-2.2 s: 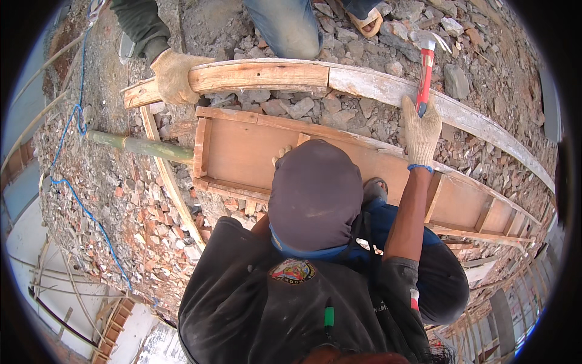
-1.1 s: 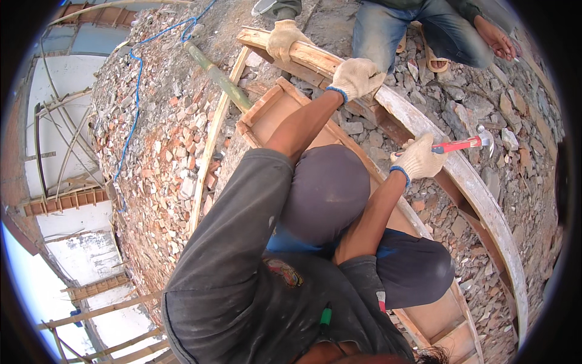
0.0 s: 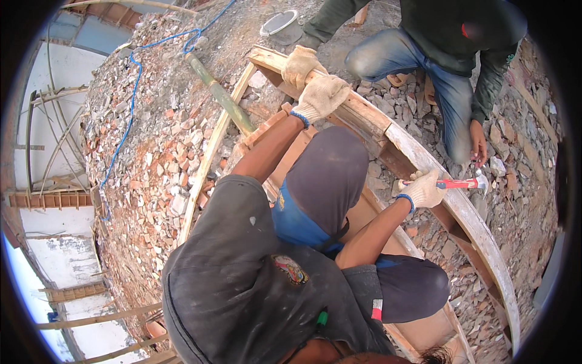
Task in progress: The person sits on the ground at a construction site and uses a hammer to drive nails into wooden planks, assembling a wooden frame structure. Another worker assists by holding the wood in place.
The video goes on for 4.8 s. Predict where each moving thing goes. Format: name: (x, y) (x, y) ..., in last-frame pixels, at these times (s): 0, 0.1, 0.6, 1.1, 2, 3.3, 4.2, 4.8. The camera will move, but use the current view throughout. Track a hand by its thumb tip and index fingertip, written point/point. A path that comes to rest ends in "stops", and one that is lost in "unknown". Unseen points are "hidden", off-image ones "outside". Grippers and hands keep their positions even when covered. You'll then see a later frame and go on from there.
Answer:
red-handled claw hammer: (453, 184) (453, 185) (455, 188) (456, 190) (446, 197) (446, 202) (445, 199) (447, 197)
small metal nail: hidden hidden hidden hidden hidden hidden (353, 66) (375, 91)
left hand: (347, 91)/(345, 88) (316, 80)/(314, 74) (269, 53)/(265, 46) (377, 101)/(386, 84) (370, 140)/(387, 115) (373, 142)/(389, 111) (356, 75)/(362, 82) (375, 92)/(378, 93)
right hand: (434, 173)/(445, 172) (436, 173)/(445, 173) (436, 177)/(449, 180) (437, 178)/(445, 184) stops

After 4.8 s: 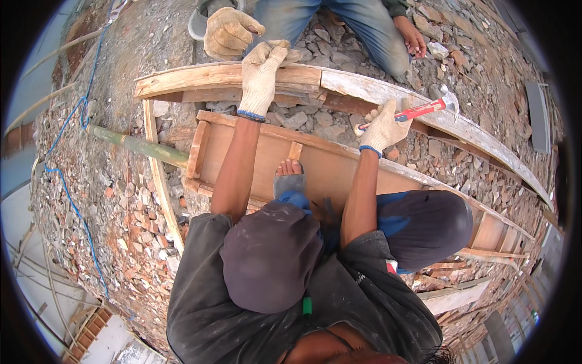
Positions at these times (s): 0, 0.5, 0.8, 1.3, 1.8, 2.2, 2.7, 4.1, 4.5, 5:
red-handled claw hammer: (415, 112) (414, 113) (415, 111) (396, 90) (352, 85) (352, 88) (368, 57) (447, 54) (446, 15) (434, 78)
small metal nail: (283, 47) (316, 61) (320, 67) (324, 68) (328, 71) (331, 71) (329, 67) hidden hidden hidden
left hand: (283, 49)/(288, 48) (317, 67)/(315, 71) (320, 70)/(312, 69) (323, 72)/(318, 68) (325, 72)/(325, 67) (332, 72)/(325, 70) (330, 74)/(324, 71) (307, 89)/(302, 68) (301, 85)/(301, 70) (303, 83)/(303, 69)
right hand: (390, 101)/(406, 101) (391, 101)/(405, 102) (391, 102)/(405, 102) (377, 95)/(376, 103) (349, 116)/(361, 111) (349, 113)/(363, 107) (352, 101)/(367, 92) (399, 75)/(395, 82) (402, 53)/(404, 56) (381, 90)/(386, 94)

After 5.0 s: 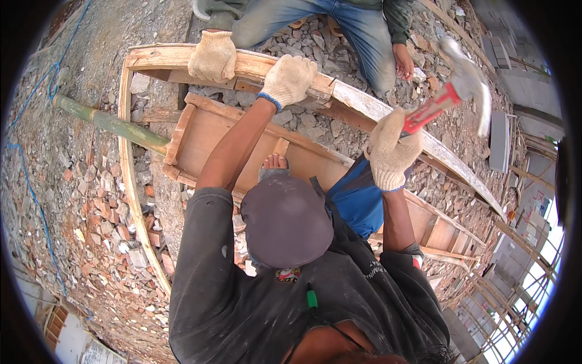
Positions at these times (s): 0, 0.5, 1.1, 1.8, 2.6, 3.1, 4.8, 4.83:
red-handled claw hammer: (431, 109) (363, 102) (433, 62) (361, 111) (417, 118) (498, 220) (355, 142) (352, 141)
left hand: (301, 84)/(305, 71) (301, 81)/(304, 68) (297, 84)/(300, 70) (304, 85)/(306, 71) (307, 83)/(309, 71) (304, 80)/(306, 70) (303, 98)/(315, 69) (304, 99)/(314, 70)
right hand: (390, 110)/(389, 112) (357, 123)/(368, 130) (407, 85)/(403, 93) (364, 137)/(376, 135) (381, 121)/(380, 120) (487, 170)/(461, 176) (334, 150)/(334, 160) (331, 149)/(331, 159)

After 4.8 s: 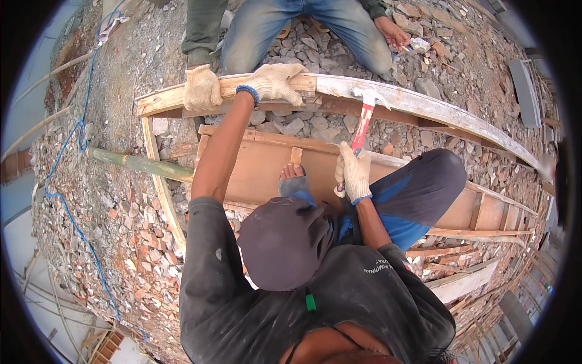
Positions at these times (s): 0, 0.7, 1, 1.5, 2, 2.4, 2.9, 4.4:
red-handled claw hammer: (361, 130) (327, 162) (325, 162) (331, 164) (339, 168) (337, 164) (332, 165) (334, 159)
long wooden frame with white-stained plank: (328, 85) (329, 80) (330, 81) (325, 80) (325, 80) (325, 80) (325, 80) (339, 80)
left hand: (299, 101)/(303, 70) (305, 70)/(285, 72) (305, 69)/(288, 73) (304, 107)/(273, 94) (325, 106)/(305, 94) (329, 117)/(301, 98) (314, 126)/(297, 109) (329, 88)/(321, 75)
right hand: (341, 143)/(344, 154) (310, 162)/(310, 170) (309, 163)/(308, 166) (314, 168)/(315, 173) (326, 168)/(329, 178) (325, 168)/(329, 176) (323, 165)/(330, 174) (317, 161)/(319, 171)

